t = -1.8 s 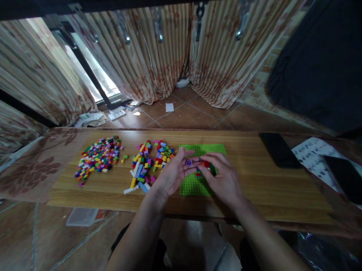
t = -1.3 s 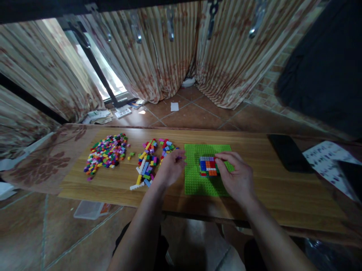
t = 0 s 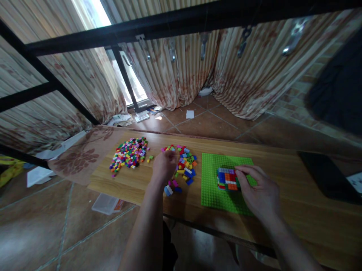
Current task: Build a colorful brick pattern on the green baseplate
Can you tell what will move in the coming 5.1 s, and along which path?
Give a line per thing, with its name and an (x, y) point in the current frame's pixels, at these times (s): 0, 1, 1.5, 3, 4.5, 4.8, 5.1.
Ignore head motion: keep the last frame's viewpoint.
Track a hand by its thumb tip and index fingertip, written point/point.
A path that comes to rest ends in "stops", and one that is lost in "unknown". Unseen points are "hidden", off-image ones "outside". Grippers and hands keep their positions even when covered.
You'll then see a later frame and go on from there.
lime green brick: hidden (199, 158) (230, 175) hidden (224, 186) stops
left hand: (175, 157)/(178, 157) (201, 161)/(203, 157) (231, 177)/(233, 169) (229, 183)/(220, 182) (219, 170)/(221, 171) (216, 166)/(220, 166) (203, 155)/(206, 155)
right hand: (239, 171)/(234, 170) (250, 171)/(244, 169) (233, 182)/(231, 174) (241, 177)/(238, 173) (245, 181)/(235, 168) (249, 173)/(244, 167) (226, 178)/(230, 160)

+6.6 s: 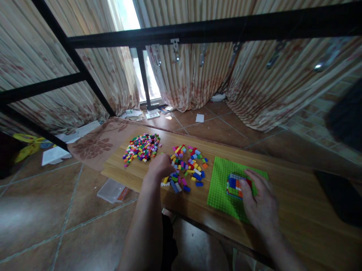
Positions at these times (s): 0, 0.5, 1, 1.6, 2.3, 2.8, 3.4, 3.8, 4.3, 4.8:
small pink brick: hidden hidden hidden (224, 178) (231, 182) (235, 180) (238, 181) (224, 182) (211, 183) hidden
small dark green brick: hidden hidden hidden (221, 182) (228, 179) (226, 177) (232, 177) (236, 178) hidden hidden
small orange brick: hidden hidden hidden hidden (224, 179) (222, 176) (227, 178) (213, 167) hidden hidden
left hand: (174, 171)/(172, 168) (178, 167)/(181, 163) (183, 169)/(184, 165) (226, 187)/(225, 189) (235, 188)/(230, 186) (229, 185)/(226, 186) (231, 184)/(231, 187) (217, 173)/(215, 175) (184, 171)/(188, 174) (189, 164)/(194, 160)
right hand: (242, 182)/(243, 171) (243, 181)/(240, 175) (244, 181)/(239, 175) (229, 187)/(221, 174) (230, 184)/(225, 175) (234, 182)/(229, 175) (232, 177)/(229, 176) (239, 177)/(234, 175) (204, 183)/(201, 179) (200, 177)/(196, 169)

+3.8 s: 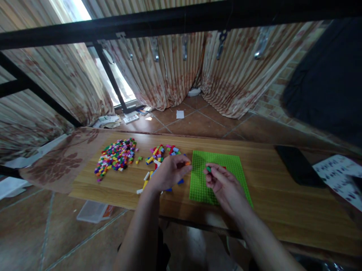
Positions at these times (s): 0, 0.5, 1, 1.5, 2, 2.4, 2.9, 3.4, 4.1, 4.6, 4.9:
small pink brick: (201, 175) (190, 179) hidden hidden hidden hidden hidden hidden hidden hidden hidden
small yellow brick: hidden hidden hidden hidden (184, 161) (194, 167) (198, 168) (200, 166) (205, 161) (208, 159) (206, 158)
small orange brick: hidden hidden hidden hidden hidden (191, 165) hidden hidden (201, 162) stops
small light blue brick: hidden hidden hidden hidden hidden (188, 164) hidden hidden (197, 161) stops
left hand: (192, 169)/(191, 170) (163, 173)/(168, 175) (168, 165)/(173, 159) (173, 166)/(176, 163) (185, 160)/(187, 161) (195, 167)/(195, 161) (199, 166)/(196, 163) (199, 164)/(196, 162) (207, 167)/(204, 161) (207, 164)/(206, 159) (208, 164)/(206, 160)
right hand: (210, 169)/(208, 167) (184, 180)/(181, 177) (179, 176)/(175, 168) (186, 171)/(182, 167) (194, 166)/(189, 161) (193, 171)/(190, 165) (196, 172)/(194, 168) (200, 169)/(196, 164) (203, 165)/(202, 163) stops

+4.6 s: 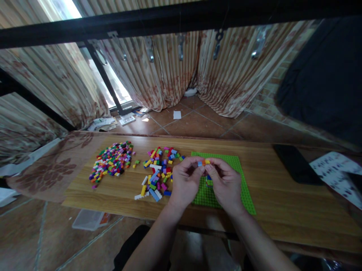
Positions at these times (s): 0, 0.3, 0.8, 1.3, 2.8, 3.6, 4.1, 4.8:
small yellow brick: (208, 161) (206, 161) (210, 160) (210, 169) (210, 174) (184, 170) hidden hidden
small orange brick: (204, 163) (203, 162) (200, 162) (204, 162) (206, 163) (180, 164) hidden hidden
small light blue brick: (200, 163) (199, 163) (196, 162) (200, 161) (193, 159) (161, 160) (178, 166) (204, 176)
left hand: (208, 167)/(206, 162) (209, 167)/(206, 163) (203, 164)/(201, 159) (203, 167)/(202, 157) (194, 159)/(193, 156) (166, 163)/(166, 157) (162, 160)/(158, 159) (208, 173)/(205, 168)
right hand: (207, 165)/(205, 164) (204, 165)/(203, 165) (212, 161)/(209, 160) (210, 159)/(204, 165) (208, 161)/(205, 163) (186, 158)/(181, 157) (181, 157)/(175, 153) (203, 175)/(197, 169)

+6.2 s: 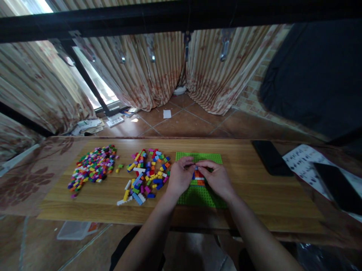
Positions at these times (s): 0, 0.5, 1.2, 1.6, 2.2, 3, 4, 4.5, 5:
small lavender brick: hidden hidden hidden hidden (170, 160) (193, 167) stops
left hand: (194, 167)/(195, 160) (193, 167)/(196, 160) (158, 161)/(163, 155) (146, 167)/(149, 163) (171, 163)/(173, 161) (189, 171)/(194, 167) (190, 166)/(195, 168) (189, 168)/(191, 160) (189, 168)/(191, 160)
right hand: (198, 167)/(195, 166) (198, 168)/(194, 167) (204, 165)/(202, 163) (204, 164)/(202, 162) (205, 163)/(202, 163) (203, 166)/(199, 165) (194, 167)/(191, 167) stops

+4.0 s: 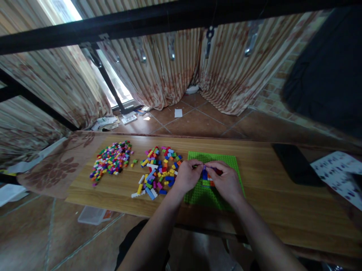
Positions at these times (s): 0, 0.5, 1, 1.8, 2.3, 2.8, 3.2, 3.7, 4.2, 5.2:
small orange brick: hidden hidden hidden hidden hidden hidden hidden hidden (205, 166) (208, 173)
left hand: (202, 166)/(207, 168) (202, 167)/(204, 160) (202, 168)/(204, 160) (168, 156)/(172, 152) (167, 153)/(170, 153) (159, 164)/(163, 163) (157, 159)/(162, 158) (177, 165)/(180, 166) (205, 169)/(210, 162) (204, 165)/(207, 163)
right hand: (207, 167)/(204, 167) (207, 169)/(205, 168) (207, 168)/(206, 167) (210, 165)/(206, 164) (223, 159)/(219, 160) (221, 161)/(217, 162) (219, 162)/(216, 161) (223, 160)/(219, 160) (213, 170)/(209, 162) (215, 169)/(212, 169)

